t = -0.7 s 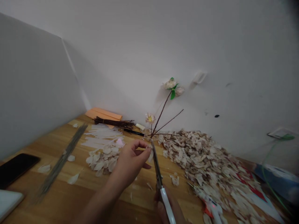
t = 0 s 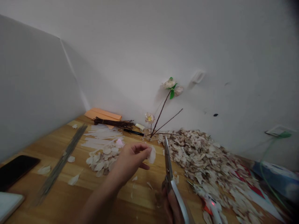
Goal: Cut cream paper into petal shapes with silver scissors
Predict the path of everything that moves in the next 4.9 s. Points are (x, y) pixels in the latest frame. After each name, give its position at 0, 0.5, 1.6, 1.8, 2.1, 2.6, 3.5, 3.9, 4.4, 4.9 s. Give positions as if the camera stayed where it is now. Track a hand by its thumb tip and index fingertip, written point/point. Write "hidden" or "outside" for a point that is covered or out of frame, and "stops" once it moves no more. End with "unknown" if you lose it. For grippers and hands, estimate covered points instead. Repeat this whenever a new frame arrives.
silver scissors: (171, 180) (181, 178) (190, 178) (190, 180) (188, 179) (177, 176) (214, 184) outside outside outside
small cream paper petal: (152, 155) (156, 161) (165, 183) (166, 186) (166, 187) hidden hidden hidden hidden hidden
left hand: (154, 149)/(153, 152) (161, 156)/(159, 159) (166, 181)/(164, 168) (169, 185)/(168, 177) (173, 188)/(170, 186) (160, 179)/(160, 176) (125, 174)/(131, 171) (145, 195)/(151, 193) (167, 197)/(172, 196) (180, 216)/(181, 204)
right hand: (165, 186)/(162, 183) (170, 181)/(165, 178) (167, 179)/(174, 179) (170, 180)/(179, 181) (170, 180)/(179, 182) (163, 182)/(171, 180) (205, 197)/(208, 194) outside outside outside

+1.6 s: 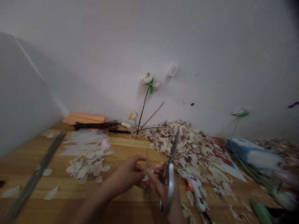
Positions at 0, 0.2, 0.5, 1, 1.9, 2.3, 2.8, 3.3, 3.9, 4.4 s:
silver scissors: (171, 166) (170, 167) (169, 166) (159, 166) (188, 165) (205, 198) (206, 216) (211, 199) (161, 159) (158, 161)
crumpled cream paper piece: hidden hidden hidden hidden hidden hidden hidden outside (146, 170) (146, 172)
left hand: (148, 173)/(147, 161) (150, 176)/(151, 169) (154, 177)/(152, 177) (142, 172)/(143, 170) (109, 175)/(116, 171) (132, 191)/(139, 188) (151, 187)/(156, 185) (162, 202)/(163, 191) (147, 167)/(146, 167) (145, 170)/(145, 169)
right hand: (150, 171)/(157, 169) (152, 171)/(161, 170) (152, 171)/(161, 171) (146, 174)/(154, 171) (181, 179)/(185, 176) (204, 208)/(205, 204) outside (200, 217)/(203, 210) (148, 172)/(154, 165) (150, 172)/(156, 167)

